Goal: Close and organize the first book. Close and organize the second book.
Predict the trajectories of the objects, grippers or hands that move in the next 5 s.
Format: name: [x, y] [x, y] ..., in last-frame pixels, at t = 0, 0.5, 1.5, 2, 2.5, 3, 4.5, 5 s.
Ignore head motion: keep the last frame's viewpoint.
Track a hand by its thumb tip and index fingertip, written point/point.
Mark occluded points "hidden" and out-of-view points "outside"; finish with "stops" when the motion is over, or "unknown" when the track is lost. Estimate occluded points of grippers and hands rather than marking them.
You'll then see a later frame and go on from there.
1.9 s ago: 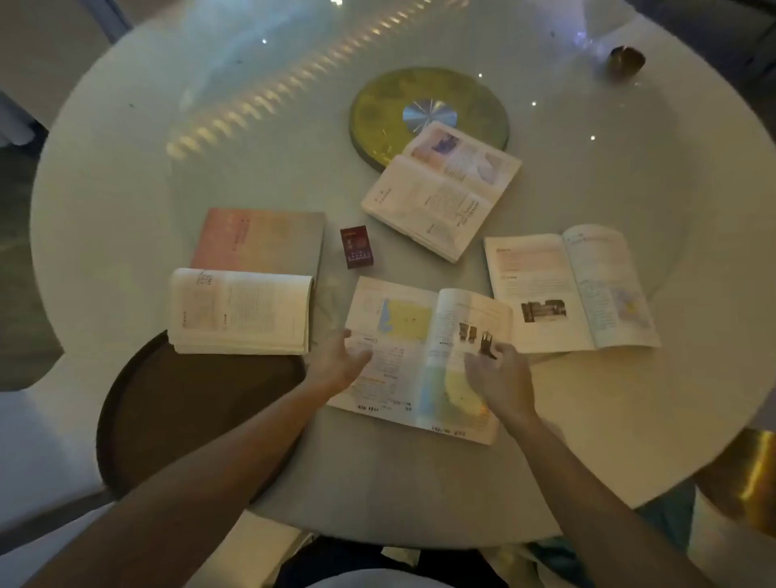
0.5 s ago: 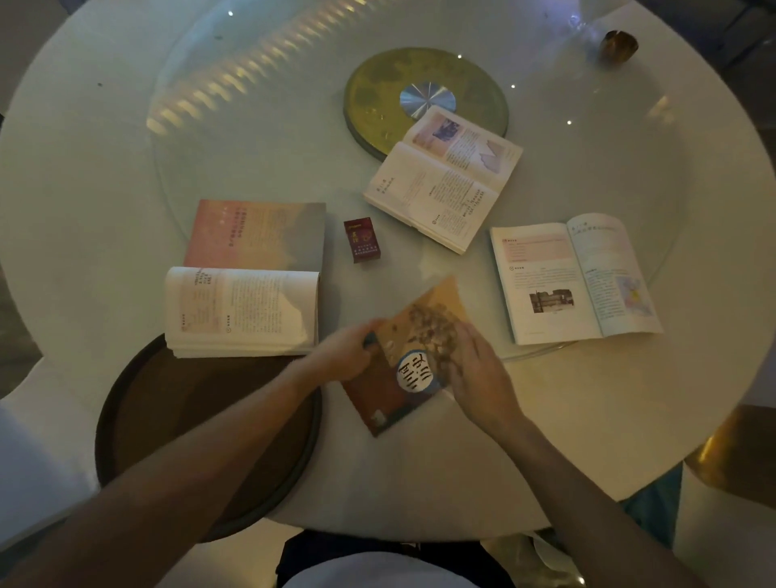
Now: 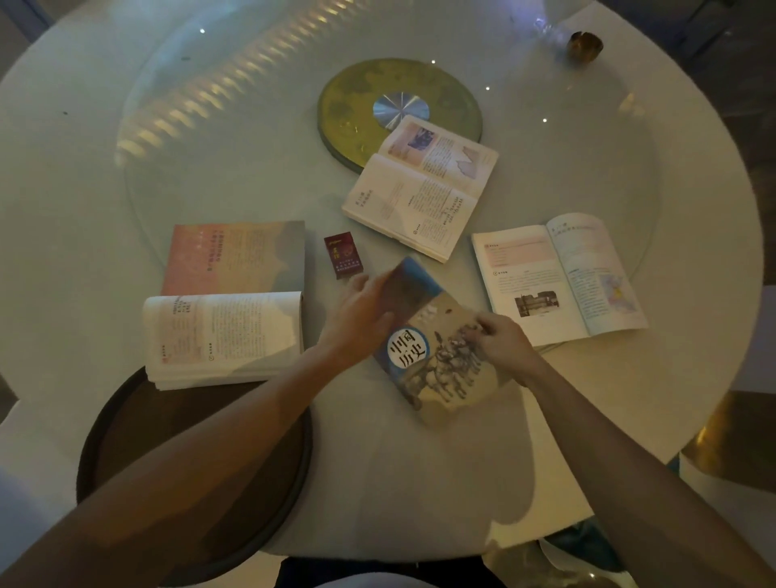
Chinese history textbook with horses on cover: [430, 346] [421, 337] [418, 335] [418, 335] [418, 335] [418, 335] hidden hidden
tan world history book: [558, 282] [558, 282] [557, 269] [541, 283] [557, 279] [523, 255] [416, 340] [417, 338]
left hand: [393, 319]/[390, 283] [402, 383]/[404, 369] [513, 297]/[511, 315] [520, 308]/[523, 319] [521, 346]/[524, 296] [480, 279]/[480, 262] [381, 335]/[385, 348] [400, 274]/[389, 262]
right hand: [470, 332]/[459, 328] [463, 353]/[457, 351] [605, 316]/[610, 304] [591, 319]/[596, 317] [615, 297]/[602, 274] [588, 262]/[591, 253] [464, 333]/[461, 343] [472, 274]/[468, 284]

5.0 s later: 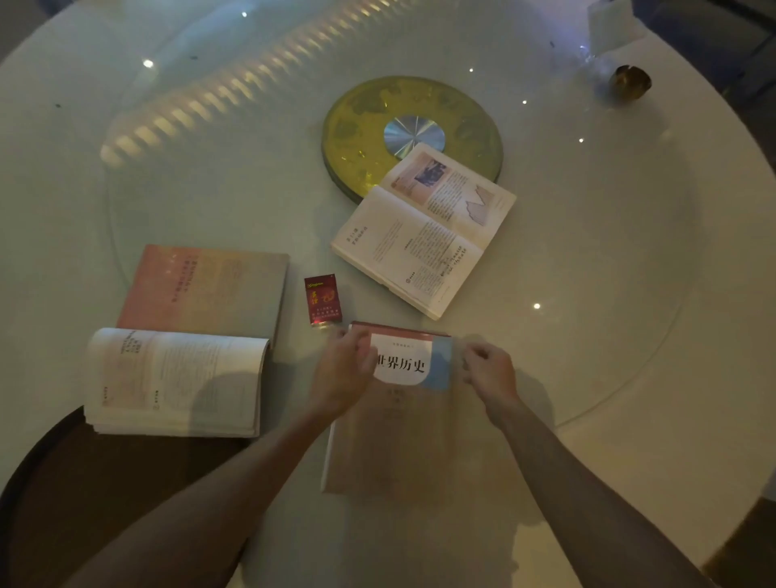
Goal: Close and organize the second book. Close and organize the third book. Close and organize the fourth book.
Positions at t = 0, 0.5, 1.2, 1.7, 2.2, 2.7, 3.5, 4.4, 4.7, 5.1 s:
world history textbook with warship on cover: [424, 230] [433, 229] [519, 307] [563, 351] [539, 353] [553, 391] [420, 422] [385, 420] [369, 418] [369, 418]
Chinese history textbook with golden relief cover: [188, 339] [188, 339] [188, 339] [188, 339] [188, 339] [188, 339] [188, 339] [188, 339] [188, 339] [204, 339]
left hand: [377, 340]/[369, 321] [375, 237]/[357, 228] [460, 300]/[451, 297] [509, 280]/[517, 317] [520, 378]/[513, 376] [509, 386]/[501, 387] [363, 418]/[367, 408] [333, 409]/[332, 398] [225, 360]/[214, 345] [123, 362]/[100, 365]
right hand: [464, 344]/[458, 354] [462, 277]/[455, 277] [582, 373]/[583, 360] [618, 428]/[612, 411] [599, 375]/[607, 357] [590, 436]/[602, 458] [457, 444]/[457, 447] [435, 421]/[442, 421] [312, 383]/[325, 372] [241, 383]/[249, 385]

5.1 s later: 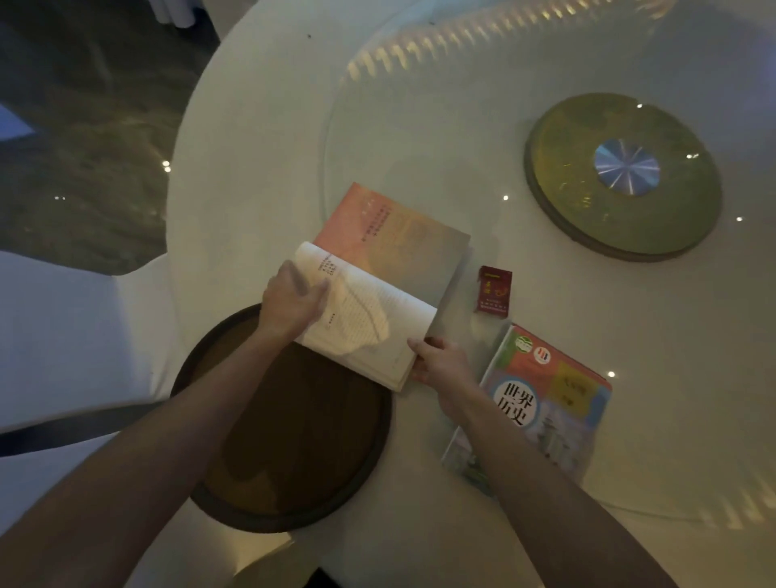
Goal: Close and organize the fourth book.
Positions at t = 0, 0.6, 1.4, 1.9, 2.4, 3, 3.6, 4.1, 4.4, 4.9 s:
Chinese history textbook with golden relief cover: [376, 285] [392, 336] [398, 306] [378, 307] [442, 317] [528, 416] [530, 427] [532, 428] [535, 423] [560, 391]
left hand: [329, 280]/[302, 273] [319, 330]/[317, 333] [383, 337]/[377, 347] [353, 303]/[332, 294] [426, 298]/[424, 274] [510, 392]/[507, 373] [510, 416]/[504, 394] [509, 404]/[495, 394] [512, 399]/[502, 390] [516, 372]/[522, 367]
right hand: [410, 339]/[409, 343] [468, 382]/[467, 374] [446, 269]/[446, 250] [428, 307]/[429, 305] [480, 331]/[463, 329] [579, 442]/[584, 438] [574, 460]/[576, 465] [580, 461]/[575, 458] [580, 449]/[571, 452] [606, 419]/[599, 410]

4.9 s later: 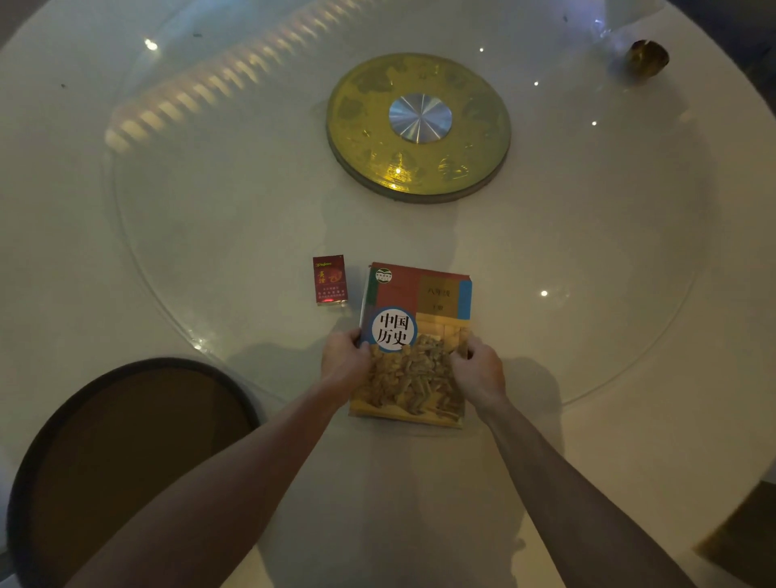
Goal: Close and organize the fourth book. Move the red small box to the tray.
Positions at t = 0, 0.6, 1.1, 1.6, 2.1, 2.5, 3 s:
small red box: [330, 279] [330, 279] [330, 279] [330, 279] [324, 278] [242, 343] [170, 425]
left hand: [363, 345]/[372, 337] [387, 424]/[381, 339] [379, 440]/[371, 365] [385, 425]/[376, 351] [315, 296]/[323, 291] [216, 348]/[223, 345] [143, 435]/[142, 420]
right hand: [452, 353]/[444, 348] [411, 270]/[420, 269] [406, 274]/[418, 265] [405, 272]/[417, 266] [331, 294]/[323, 297] [255, 361]/[244, 351] [171, 433]/[184, 426]

